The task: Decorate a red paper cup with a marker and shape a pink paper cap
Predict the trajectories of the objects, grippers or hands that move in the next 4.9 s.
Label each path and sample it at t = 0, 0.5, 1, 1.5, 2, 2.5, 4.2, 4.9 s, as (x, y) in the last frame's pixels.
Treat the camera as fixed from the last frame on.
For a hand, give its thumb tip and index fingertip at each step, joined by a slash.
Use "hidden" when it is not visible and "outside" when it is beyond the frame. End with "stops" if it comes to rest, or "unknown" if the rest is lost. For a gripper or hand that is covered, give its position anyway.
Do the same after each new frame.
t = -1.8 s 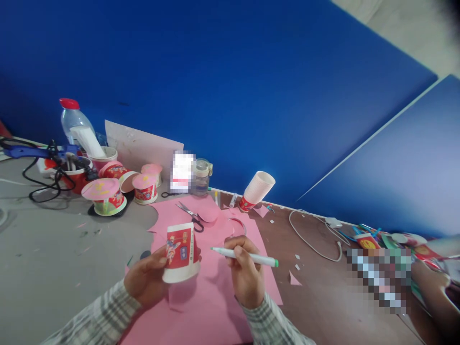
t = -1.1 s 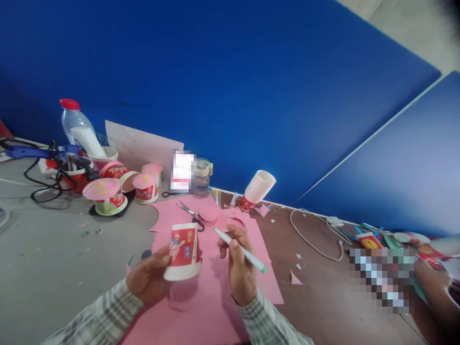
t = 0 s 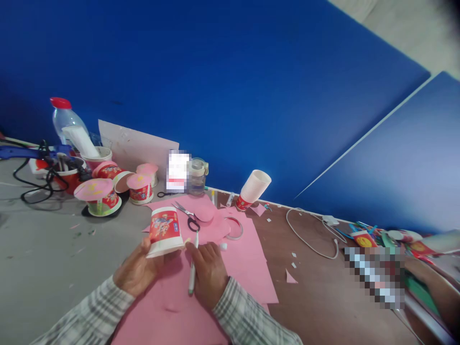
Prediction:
white marker with green end: (194, 265) (197, 258) (195, 259) (187, 268) (197, 261) (205, 265) (205, 302) (204, 301)
pale yellow marker cap: hidden (186, 243) (186, 243) hidden hidden hidden (180, 258) (182, 259)
left hand: (146, 238)/(158, 235) (148, 237)/(165, 229) (156, 236)/(169, 227) (166, 239)/(168, 223) (174, 247)/(173, 227) unknown
right hand: (193, 261)/(185, 244) (198, 256)/(191, 238) (199, 257)/(190, 240) (189, 261)/(177, 256) (199, 252)/(190, 247) (203, 255)/(198, 245) (199, 307)/(183, 286) (192, 293)/(183, 274)

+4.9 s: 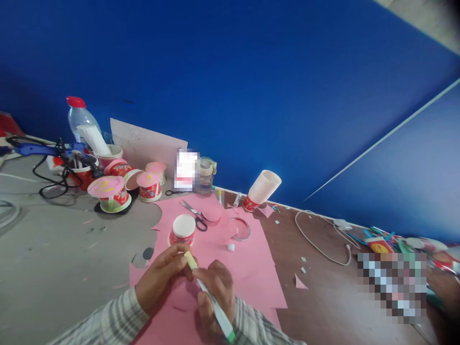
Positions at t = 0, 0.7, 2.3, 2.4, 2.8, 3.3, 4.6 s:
white marker with green end: (213, 304) (212, 306) (195, 271) (196, 267) stops
white marker with yellow end: (220, 196) (220, 196) (220, 196) (220, 196) (220, 196) (220, 196) (214, 301)
pale yellow marker cap: (190, 260) (193, 262) (207, 239) stops
left hand: (187, 259)/(190, 255) (193, 276)/(195, 250) (179, 241)/(179, 220) (174, 238)/(180, 223) (180, 246)/(187, 233) (179, 243)/(188, 232) (189, 254)/(188, 228)
right hand: (202, 295)/(193, 275) (197, 285)/(189, 278) (209, 252)/(203, 242) (220, 241)/(213, 234) (239, 224)/(234, 221) (224, 192)/(223, 189) (210, 287)/(195, 260)

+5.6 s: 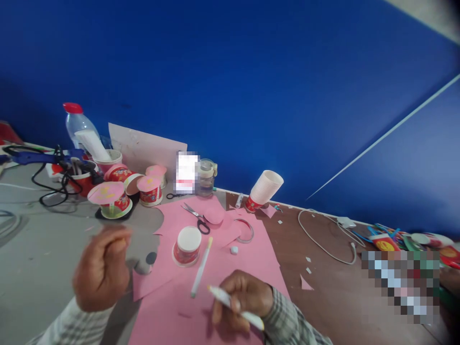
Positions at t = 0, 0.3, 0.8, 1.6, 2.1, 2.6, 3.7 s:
red printed paper cup: (188, 245) (188, 245) (193, 242) (200, 237) (198, 236) stops
white marker with yellow end: (236, 308) (231, 277) (240, 260) (231, 266) (250, 275) (224, 270) (221, 267)
left hand: (134, 246)/(147, 238) (167, 243)/(171, 228) unknown
right hand: (228, 302)/(209, 313) (229, 262)/(218, 239) (245, 250)/(225, 246) (216, 260)/(224, 242) (249, 273)/(230, 245) (213, 264)/(208, 245) (211, 259)/(204, 243)

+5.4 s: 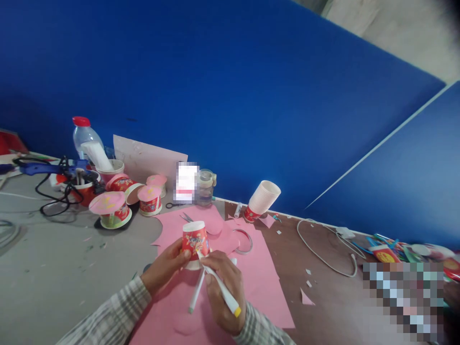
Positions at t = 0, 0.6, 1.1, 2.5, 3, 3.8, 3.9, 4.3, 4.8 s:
white marker with yellow end: (220, 286) (224, 278) (226, 277) (225, 278) (229, 276) (219, 293) (223, 287) (230, 276) (230, 274)
right hand: (208, 274)/(201, 264) (213, 266)/(207, 254) (215, 264)/(209, 251) (213, 265)/(207, 254) (217, 262)/(211, 251) (206, 280)/(198, 270) (211, 273)/(204, 263) (217, 260)/(212, 251) (218, 259)/(212, 250)

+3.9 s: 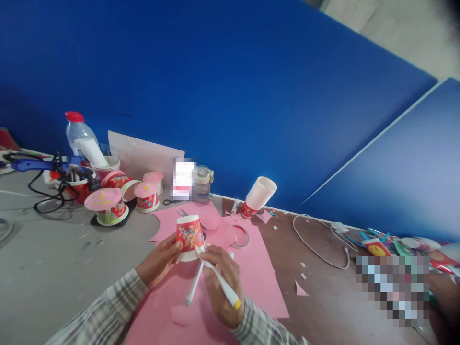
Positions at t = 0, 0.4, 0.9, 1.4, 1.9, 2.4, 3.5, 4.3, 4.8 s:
white marker with yellow end: (219, 280) (226, 269) (226, 267) (228, 270) (224, 271) (213, 289) (216, 290) (213, 291) (222, 277)
right hand: (207, 267)/(200, 257) (213, 254)/(208, 245) (214, 253)/(208, 244) (215, 254)/(209, 245) (212, 256)/(206, 248) (201, 277)/(194, 265) (205, 274)/(198, 264) (201, 279)/(194, 268) (212, 262)/(206, 252)

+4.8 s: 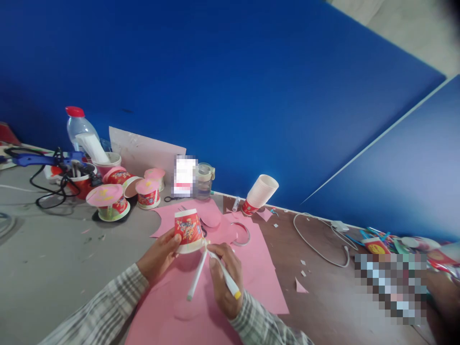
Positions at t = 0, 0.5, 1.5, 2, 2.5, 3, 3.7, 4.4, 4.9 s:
red printed paper cup: (188, 231) (189, 231) (189, 231) (188, 231) (189, 231) (190, 234) (193, 239) stops
white marker with yellow end: (224, 273) (217, 289) (220, 289) (228, 269) (224, 281) (231, 271) (233, 267) (229, 263) (228, 263)
right hand: (214, 258)/(208, 249) (205, 275)/(198, 265) (208, 274)/(201, 265) (219, 257)/(211, 249) (213, 266)/(205, 259) (220, 261)/(215, 248) (223, 254)/(213, 243) (218, 255)/(213, 244) (217, 255)/(213, 246)

